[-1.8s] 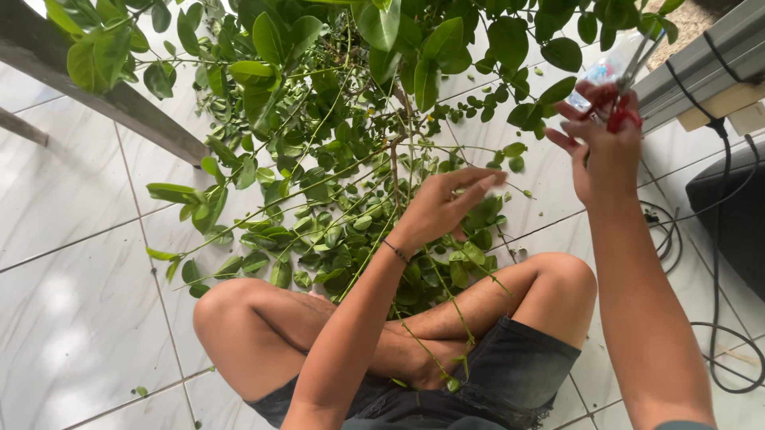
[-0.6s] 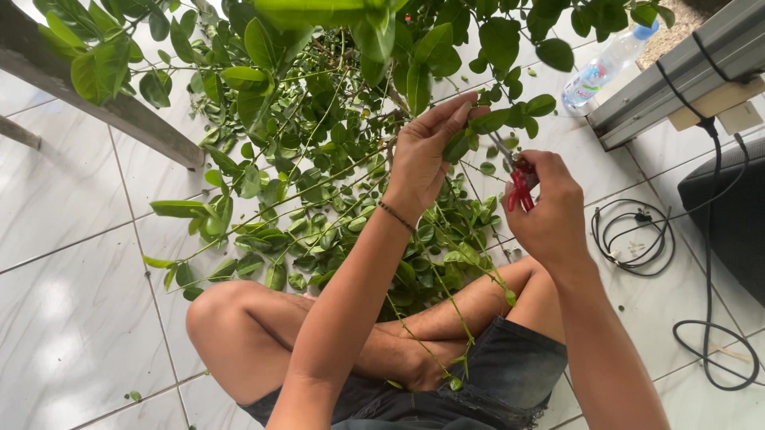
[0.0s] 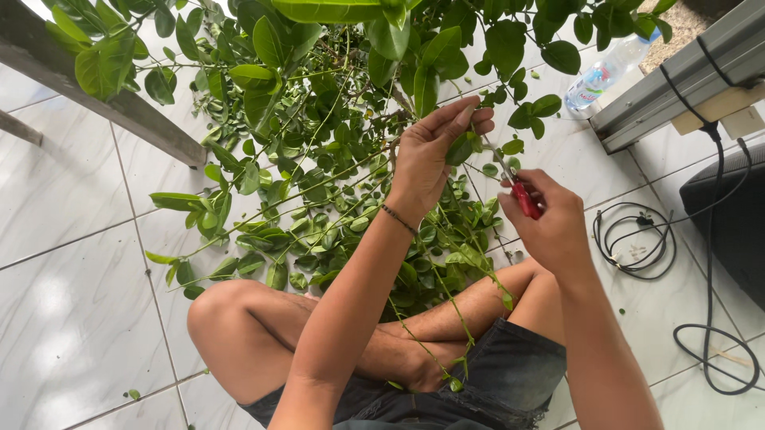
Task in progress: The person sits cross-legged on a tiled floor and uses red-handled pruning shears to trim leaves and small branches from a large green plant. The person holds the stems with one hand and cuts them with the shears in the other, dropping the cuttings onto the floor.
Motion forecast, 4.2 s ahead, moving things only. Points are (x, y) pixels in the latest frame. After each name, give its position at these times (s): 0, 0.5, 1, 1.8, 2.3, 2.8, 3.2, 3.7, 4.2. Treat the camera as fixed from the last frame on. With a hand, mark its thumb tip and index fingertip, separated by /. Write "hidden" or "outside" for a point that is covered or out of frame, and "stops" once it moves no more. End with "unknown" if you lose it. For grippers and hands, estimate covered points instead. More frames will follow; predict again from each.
red-handled pruning shears: (516, 189) (522, 182) (519, 167) (558, 246) (532, 243) (532, 240) (531, 244) stops
left hand: (467, 114)/(473, 98) (483, 127)/(495, 86) (478, 118)/(496, 90) (254, 279)/(259, 262) (357, 178)/(338, 198) (347, 30)/(360, 34) (350, 94)/(345, 94) (119, 237)/(116, 233) (265, 195)/(282, 185)
right hand: (503, 196)/(511, 181) (508, 200)/(506, 183) (506, 182)/(500, 175) (555, 265)/(567, 238) (530, 258)/(539, 232) (532, 258)/(540, 231) (531, 262)/(539, 236) stops

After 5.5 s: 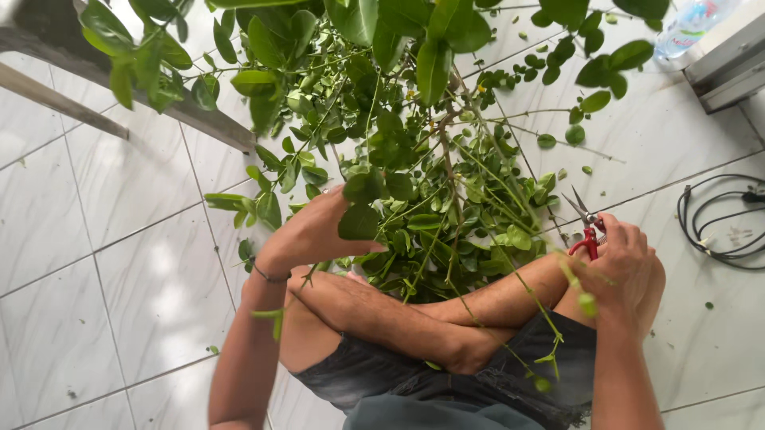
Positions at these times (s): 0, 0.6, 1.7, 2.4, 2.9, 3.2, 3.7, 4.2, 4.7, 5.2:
red-handled pruning shears: (589, 227) (588, 230) (593, 233) (457, 211) (443, 211) (443, 209) (442, 186) (445, 179) (450, 181) (461, 175)
left hand: (382, 249)/(382, 180) (411, 200)/(392, 181) (403, 170)/(403, 194) (394, 201)/(394, 182) (402, 199)/(403, 180) (401, 203)/(402, 183) (412, 208)/(404, 183) stops
right hand: (584, 254)/(600, 218) (588, 249)/(603, 217) (596, 252)/(604, 220) (463, 230)/(472, 193) (444, 227)/(456, 193) (456, 218)/(454, 193) (471, 191)/(452, 161) (465, 180)/(464, 165) (448, 197)/(466, 173) (482, 184)/(477, 159)

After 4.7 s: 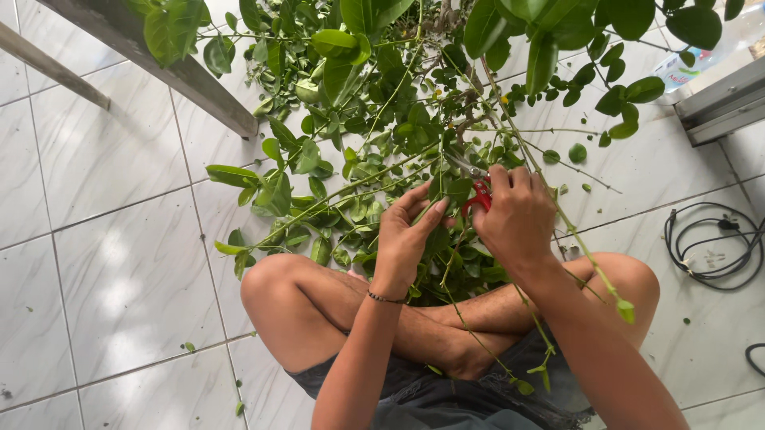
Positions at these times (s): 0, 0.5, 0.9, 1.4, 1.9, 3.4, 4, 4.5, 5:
red-handled pruning shears: (478, 184) (493, 178) (480, 174) (488, 171) (488, 173) (493, 183) (496, 190) (499, 214) (500, 216)
left hand: (443, 203)/(434, 182) (443, 204)/(435, 183) (450, 206)/(442, 184) (447, 199)/(439, 179) (447, 199)/(439, 179) (456, 209)/(448, 186) (462, 210)/(452, 186) (436, 201)/(437, 183) (439, 204)/(437, 180)
right hand: (474, 199)/(495, 177) (514, 188)/(512, 163) (506, 175)/(501, 160) (493, 193)/(503, 162) (494, 196)/(505, 168) (524, 184)/(515, 167) (526, 186)/(520, 176) (502, 225)/(504, 198) (503, 225)/(501, 196)

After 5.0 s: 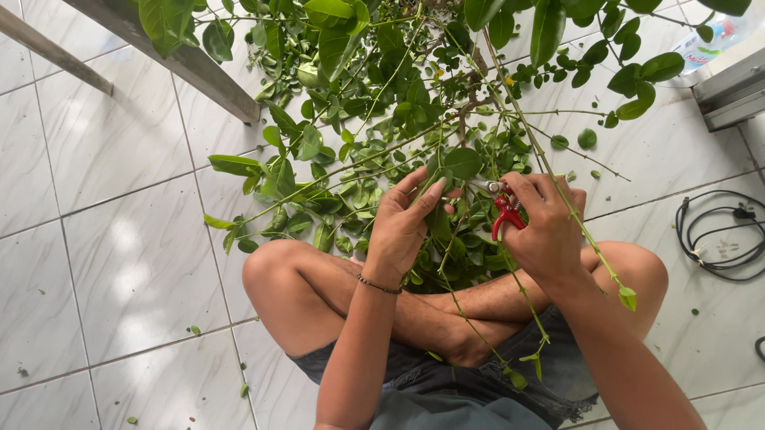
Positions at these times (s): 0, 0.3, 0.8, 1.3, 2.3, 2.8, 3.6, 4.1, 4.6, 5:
red-handled pruning shears: (503, 202) (502, 198) (494, 198) (490, 192) (489, 187) (488, 183) (499, 181) (504, 205) (497, 205) (507, 206)
left hand: (439, 189)/(438, 165) (445, 192)/(440, 164) (449, 201)/(444, 170) (447, 204)/(436, 170) (446, 207)/(416, 164) (453, 204)/(431, 167) (452, 204)/(435, 171) (447, 209)/(434, 176) (449, 208)/(437, 176) (449, 203)/(438, 169)
right hand: (506, 212)/(505, 182) (504, 209)/(504, 178) (494, 205)/(497, 176) (521, 190)/(501, 171) (503, 198)/(498, 173) (495, 198)/(498, 171) (511, 194)/(513, 165) (515, 223)/(508, 186) (509, 214)/(503, 190) (518, 220)/(512, 194)

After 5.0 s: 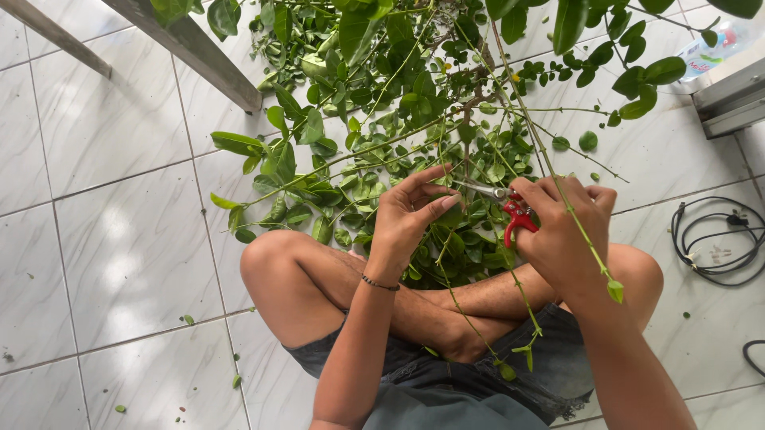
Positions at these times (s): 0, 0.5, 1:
red-handled pruning shears: (512, 203) (508, 211) (526, 277)
left hand: (455, 198)/(445, 163) (459, 204)/(450, 166) (307, 219)/(288, 198)
right hand: (522, 217)/(517, 191) (518, 229)/(510, 201) (511, 287)/(508, 253)

